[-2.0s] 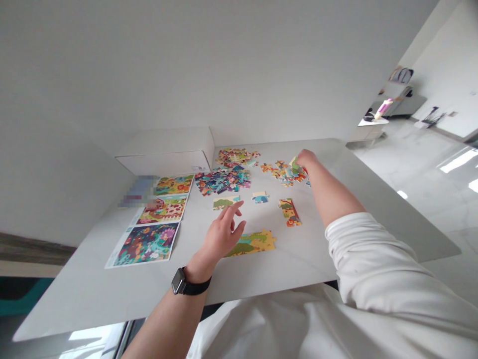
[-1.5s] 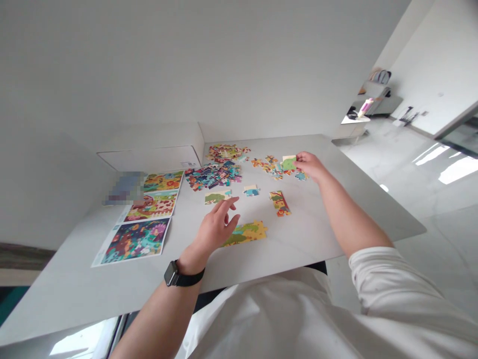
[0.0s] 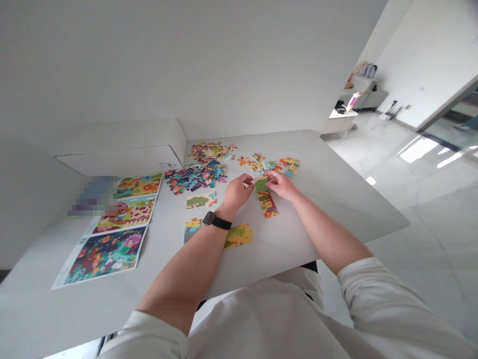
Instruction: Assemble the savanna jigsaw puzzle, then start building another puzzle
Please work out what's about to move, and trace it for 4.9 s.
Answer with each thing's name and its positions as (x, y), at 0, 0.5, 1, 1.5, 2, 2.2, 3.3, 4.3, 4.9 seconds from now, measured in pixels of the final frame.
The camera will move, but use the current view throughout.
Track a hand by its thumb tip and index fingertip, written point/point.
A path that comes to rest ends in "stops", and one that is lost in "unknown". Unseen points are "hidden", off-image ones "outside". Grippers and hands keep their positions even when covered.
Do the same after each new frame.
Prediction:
light blue and green edge puzzle piece: (269, 166) (269, 166) (269, 166) (269, 166) (269, 166) (269, 166) (269, 165) (253, 175) (256, 178)
left hand: (252, 186)/(253, 182) (260, 198)/(261, 187) (261, 198)/(261, 191) (262, 198)/(261, 193) (262, 198)/(261, 192) (263, 188)/(264, 181) (203, 200)/(206, 199) (205, 201)/(208, 195) (206, 203)/(209, 195)
right hand: (264, 184)/(262, 176) (264, 184)/(260, 178) (265, 184)/(260, 178) (269, 192)/(264, 192) (267, 196)/(263, 193) (268, 196)/(263, 193) (277, 166)/(273, 161) (258, 178)/(262, 172) (261, 183)/(261, 169)

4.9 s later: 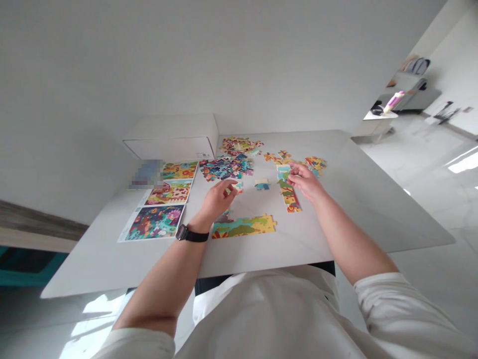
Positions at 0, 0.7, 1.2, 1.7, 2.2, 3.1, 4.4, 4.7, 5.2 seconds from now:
light blue and green edge puzzle piece: (283, 173) (279, 176) (274, 178) (273, 180) (271, 184) stops
left hand: (236, 191)/(238, 184) (252, 183)/(253, 175) (269, 186)/(271, 174) (267, 187)/(269, 175) (262, 188)/(266, 186) (258, 188)/(269, 187) (257, 189)/(269, 186) (255, 189)/(265, 185) (259, 189)/(263, 182)
right hand: (287, 178)/(287, 165) (281, 185)/(281, 169) (278, 188)/(276, 171) (283, 187)/(274, 181) (279, 188)/(272, 184) (278, 187)/(270, 184) (279, 185)/(274, 180) (278, 185)/(273, 182) (277, 186)/(272, 183)

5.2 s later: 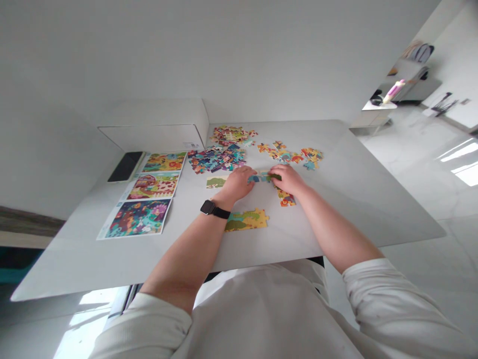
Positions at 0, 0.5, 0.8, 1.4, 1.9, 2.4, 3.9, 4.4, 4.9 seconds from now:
left hand: (252, 182)/(257, 175) (251, 182)/(255, 172) (252, 179)/(255, 169) (253, 181)/(261, 178) (253, 181)/(262, 179) (258, 182)/(261, 178) (221, 179)/(223, 175) stops
right hand: (271, 179)/(266, 176) (271, 179)/(266, 176) (272, 179)/(266, 176) (271, 179)/(266, 175) (272, 179)/(266, 175) (270, 180)/(265, 176) (307, 173)/(312, 167) (311, 169)/(310, 163) (310, 165)/(310, 159)

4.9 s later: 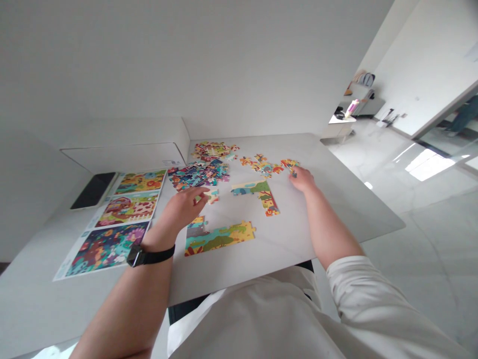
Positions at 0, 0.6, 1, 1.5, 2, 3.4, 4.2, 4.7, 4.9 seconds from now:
orange and grey tree-trunk puzzle piece: (259, 158) (259, 158) (259, 158) (260, 157) (255, 151) (232, 196) (235, 198) (239, 206) (239, 212)
left hand: (205, 196)/(208, 191) (207, 198)/(210, 194) (204, 196)/(207, 191) (200, 196)/(204, 191) (198, 195)/(205, 189) (230, 201)/(223, 202) (234, 206)/(229, 211) (234, 211)/(231, 214) (233, 210)/(230, 213)
right hand: (290, 175)/(290, 169) (283, 178)/(279, 175) (282, 164)/(279, 161) (261, 162)/(268, 158) (257, 153)/(258, 151) (236, 202)/(240, 200) (238, 197)/(244, 197) (243, 196)/(242, 188) (240, 206)/(238, 199)

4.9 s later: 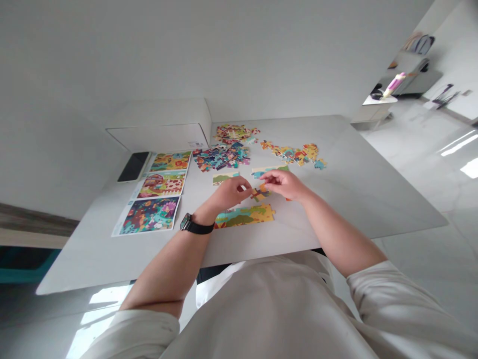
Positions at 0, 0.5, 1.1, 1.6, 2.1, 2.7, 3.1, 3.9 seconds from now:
orange and grey tree-trunk puzzle piece: (260, 192) (252, 189) (260, 177) (268, 170) (292, 168) (296, 179) (298, 189) (308, 209)
left hand: (254, 191)/(251, 193) (247, 174)/(245, 178) (222, 159)/(219, 165) (225, 163)/(222, 166) (227, 163)/(223, 166) (229, 166)/(226, 168) (232, 168)/(229, 169) (229, 203)/(229, 194)
right hand: (261, 188)/(259, 181) (258, 191)/(260, 190) (260, 185)/(266, 183) (273, 172)/(275, 171) (294, 162)/(295, 163) (291, 166)/(294, 166) (289, 180)/(291, 179) (307, 204)/(306, 200)

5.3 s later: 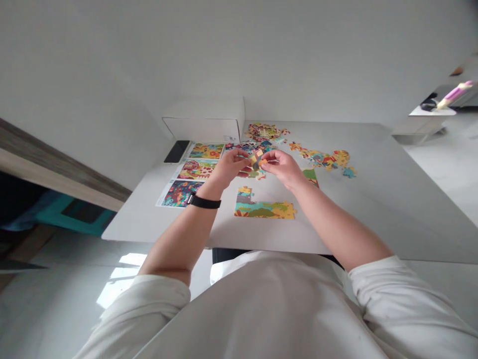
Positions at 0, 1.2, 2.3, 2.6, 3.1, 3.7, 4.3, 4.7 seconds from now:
orange and grey tree-trunk puzzle piece: (258, 159) (245, 187) stops
left hand: (256, 161)/(248, 159) (238, 178)/(241, 176) (243, 185)/(242, 179) (243, 186)/(243, 180) (244, 185)/(245, 179) (247, 205)/(253, 178) stops
right hand: (258, 166)/(263, 161) (255, 192)/(247, 186) (252, 194)/(248, 189) (251, 194)/(248, 190) (252, 194)/(247, 190) (270, 172)/(264, 166) (286, 206)/(279, 199) (285, 213)/(276, 205)

